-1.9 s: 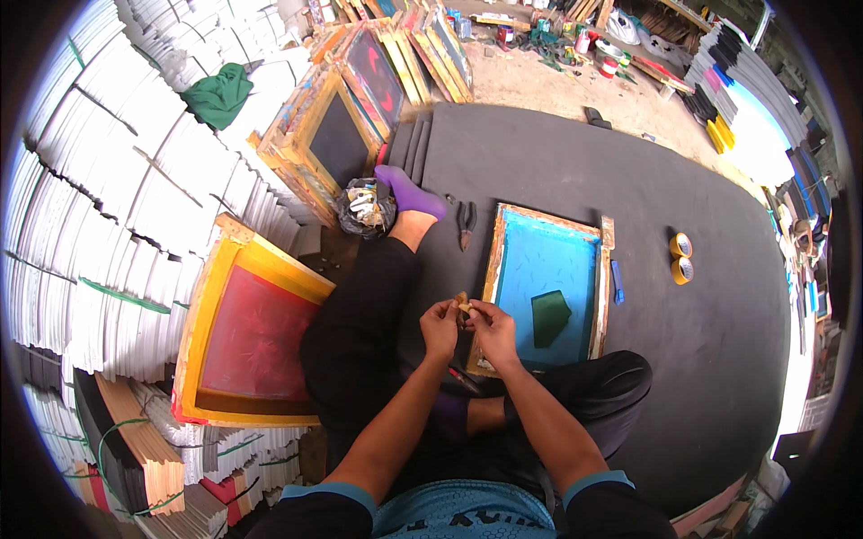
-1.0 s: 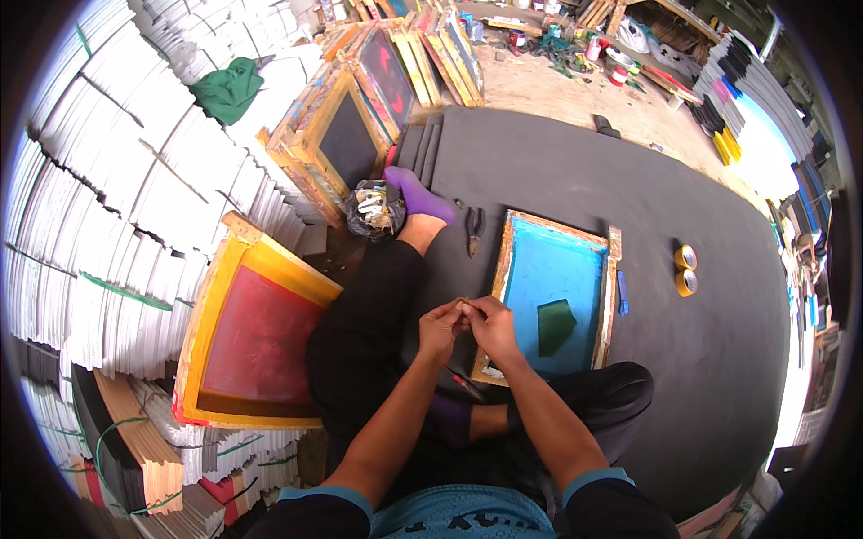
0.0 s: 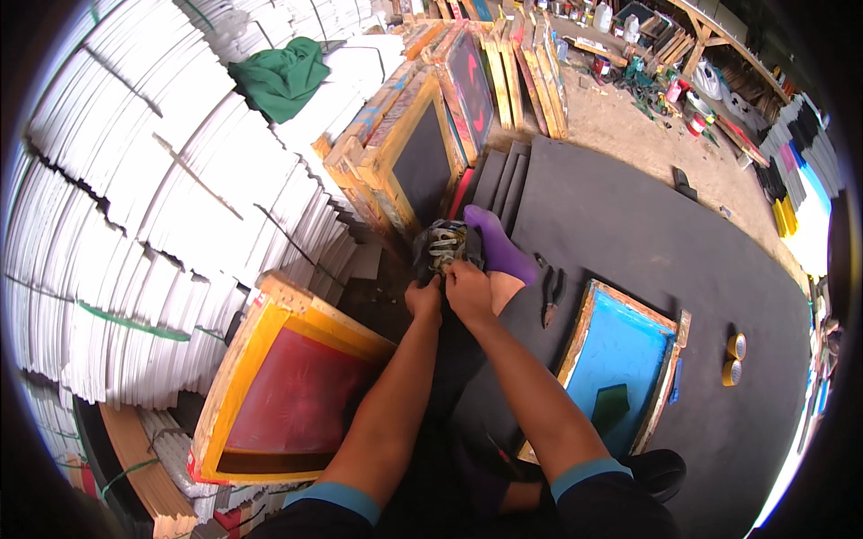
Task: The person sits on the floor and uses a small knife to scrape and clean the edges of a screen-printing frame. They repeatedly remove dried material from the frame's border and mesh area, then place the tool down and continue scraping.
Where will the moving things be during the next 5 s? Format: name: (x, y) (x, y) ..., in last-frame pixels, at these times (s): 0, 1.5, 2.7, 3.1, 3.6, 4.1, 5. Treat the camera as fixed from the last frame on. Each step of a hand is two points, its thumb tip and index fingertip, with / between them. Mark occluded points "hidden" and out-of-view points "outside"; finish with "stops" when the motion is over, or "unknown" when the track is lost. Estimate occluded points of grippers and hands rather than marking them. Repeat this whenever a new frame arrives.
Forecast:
blue utility knife: (676, 381) (676, 381) (676, 372) (644, 350) (584, 373) stops
left hand: (439, 275)/(422, 278) (555, 360)/(551, 354) (535, 372)/(533, 363) (543, 383)/(539, 368) (547, 389)/(543, 373) stops
right hand: (450, 272)/(452, 272) (572, 356)/(575, 351) (668, 379)/(674, 383) (632, 357)/(634, 344) (581, 382)/(581, 363) stops

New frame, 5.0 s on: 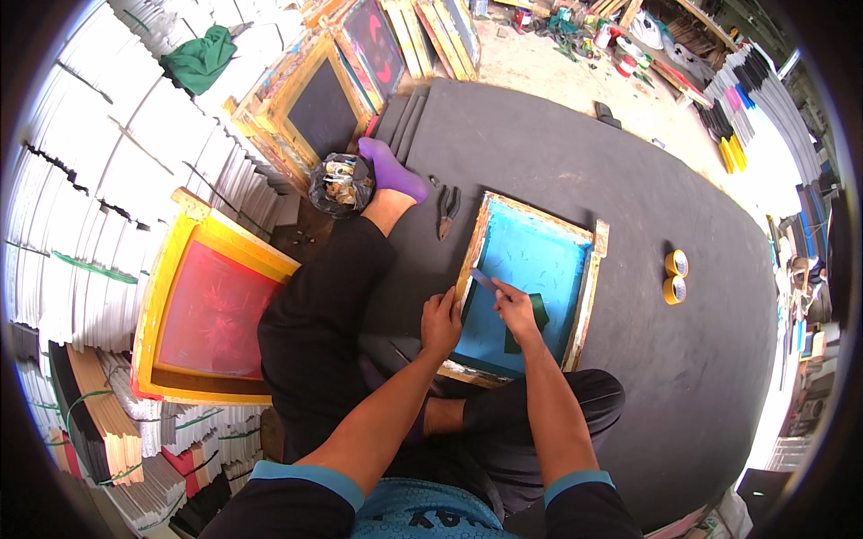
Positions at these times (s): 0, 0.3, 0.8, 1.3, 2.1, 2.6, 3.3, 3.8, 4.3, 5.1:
blue utility knife: (487, 283) (487, 283) (483, 287) (477, 294) (516, 270) (495, 287) (482, 284) stops
left hand: (458, 304)/(453, 288) (457, 304)/(452, 288) (443, 300)/(444, 292) (431, 294)/(436, 293) (466, 274)/(452, 272) (451, 275)/(448, 272) (455, 293)/(449, 284) (459, 283)/(452, 273) (449, 283)/(445, 276) (440, 284)/(437, 281)
right hand: (498, 292)/(494, 280) (498, 291)/(493, 280) (495, 294)/(490, 284) (490, 300)/(484, 291) (521, 279)/(518, 270) (496, 292)/(494, 280) (490, 291)/(488, 281) stops

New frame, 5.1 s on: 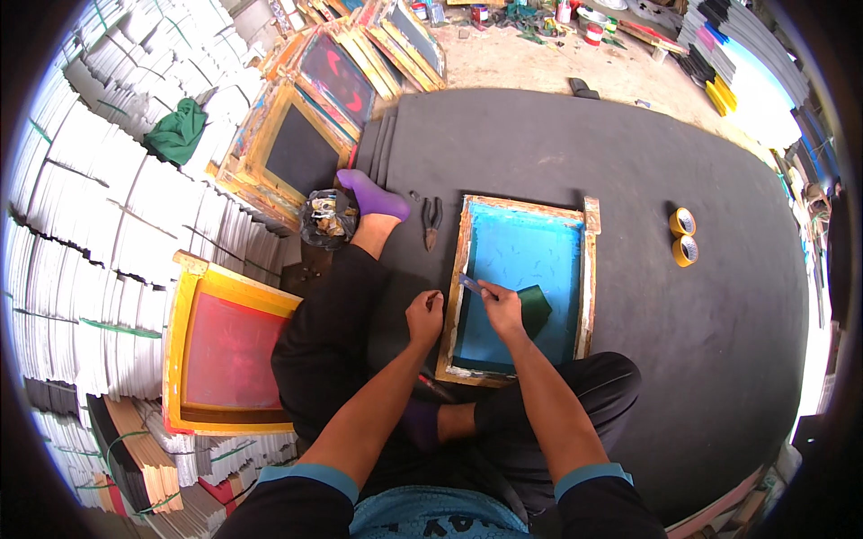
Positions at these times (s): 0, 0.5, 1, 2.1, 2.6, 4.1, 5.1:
blue utility knife: (473, 286) (472, 286) (461, 302) (501, 280) (500, 275) (488, 274) (469, 287)
small brown tape scrap: hidden (456, 275) (436, 280) (456, 260) (442, 236) hidden hidden
left hand: (439, 293)/(437, 291) (435, 293)/(432, 291) (437, 279)/(434, 277) (455, 273)/(451, 270) (436, 230)/(432, 232) (418, 255)/(407, 267) (446, 283)/(441, 286)
right hand: (484, 290)/(482, 281) (482, 292)/(480, 284) (477, 304)/(474, 295) (515, 285)/(512, 278) (513, 282)/(511, 275) (498, 284)/(497, 276) (480, 294)/(478, 280)

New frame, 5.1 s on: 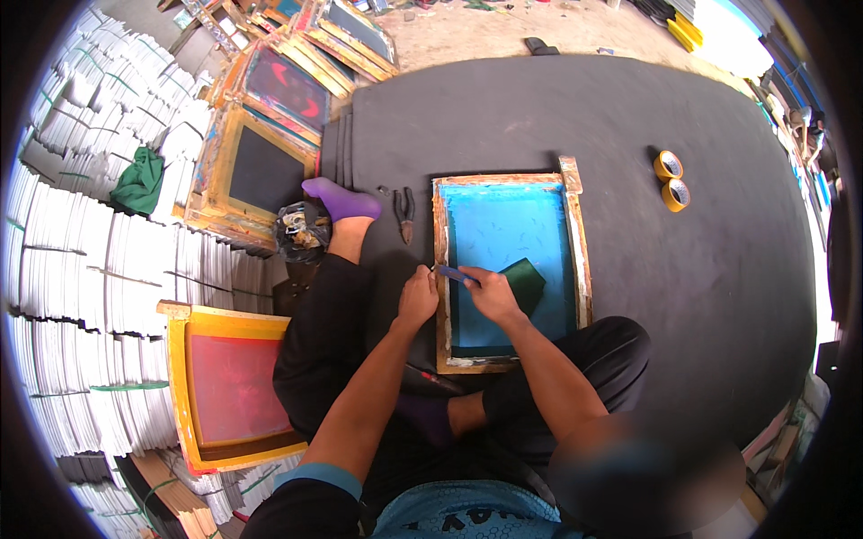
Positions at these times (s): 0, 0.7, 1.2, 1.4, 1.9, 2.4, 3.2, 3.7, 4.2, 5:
blue utility knife: (454, 274) (444, 286) (462, 279) (464, 276) (466, 271) (467, 260) (466, 258) (465, 259) (478, 255) (465, 255)
small brown tape scrap: hidden hidden (429, 289) (428, 291) (397, 283) (306, 240) (303, 238) (302, 237) hidden hidden
left hand: (432, 274)/(427, 277) (426, 279)/(421, 283) (424, 285)/(425, 287) (425, 287)/(426, 290) (396, 283)/(400, 283) (303, 235)/(305, 238) (328, 262)/(322, 265) (302, 236)/(301, 235) (311, 233)/(308, 243) (447, 296)/(435, 289)
right hand: (466, 279)/(462, 265) (458, 290)/(451, 282) (473, 280)/(468, 269) (477, 279)/(473, 268) (480, 273)/(480, 265) (484, 264)/(481, 257) (481, 260)/(478, 254) (480, 261)/(477, 255) (492, 261)/(490, 256) (485, 260)/(481, 253)

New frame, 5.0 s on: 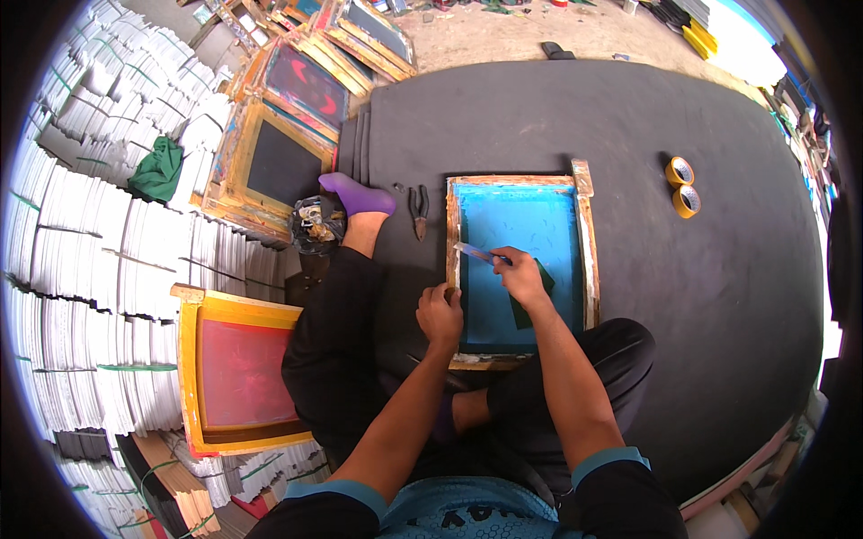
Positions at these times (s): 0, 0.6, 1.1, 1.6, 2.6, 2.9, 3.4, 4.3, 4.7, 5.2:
blue utility knife: (477, 253) (477, 262) (476, 262) (474, 259) (478, 261) (479, 257) (480, 258) (487, 252) (527, 239) (540, 254)
left hand: (457, 293)/(446, 286) (458, 291)/(447, 287) (457, 288)/(446, 288) (452, 283)/(441, 287) (454, 281)/(448, 274) (453, 273)/(445, 275) (446, 272)/(444, 275) (454, 275)/(447, 272) (453, 277)/(447, 279) (450, 292)/(447, 293)
right hand: (496, 258)/(493, 251) (493, 265)/(491, 259) (491, 265)/(490, 259) (491, 263)/(490, 256) (495, 264)/(494, 255) (495, 261)/(495, 252) (497, 262)/(497, 253) (505, 254)/(509, 256) (539, 247)/(539, 244) (471, 299)/(465, 281)

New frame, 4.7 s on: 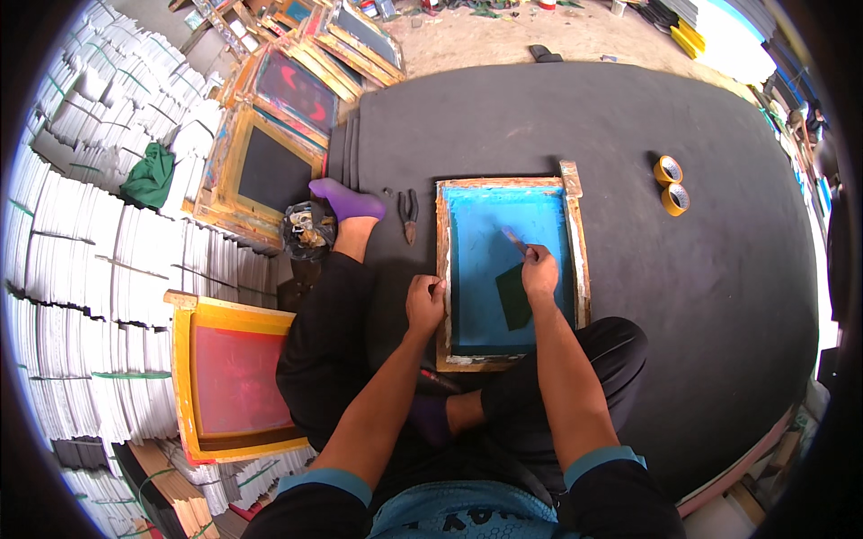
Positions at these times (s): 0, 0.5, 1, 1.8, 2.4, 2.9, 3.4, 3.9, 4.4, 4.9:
blue utility knife: (516, 241) (530, 255) stops
small brown tape scrap: hidden hidden (447, 318) (433, 297) (307, 236) hidden hidden hidden hidden hidden
left hand: (444, 281)/(438, 282) (441, 296)/(438, 296) (446, 321)/(438, 311) (429, 302)/(428, 297) (306, 236)/(305, 234) (309, 229)/(304, 237) (423, 277)/(419, 273) (442, 229)/(433, 226) (421, 219)/(419, 222) (439, 225)/(434, 226)
right hand: (529, 249)/(529, 246) (462, 302)/(455, 284) (459, 319)/(457, 315) (434, 306)/(440, 304) (370, 284)/(372, 276) (401, 291)/(403, 285) (456, 298)/(462, 290) (456, 287)/(461, 281) (450, 282)/(455, 277) (452, 280)/(457, 276)

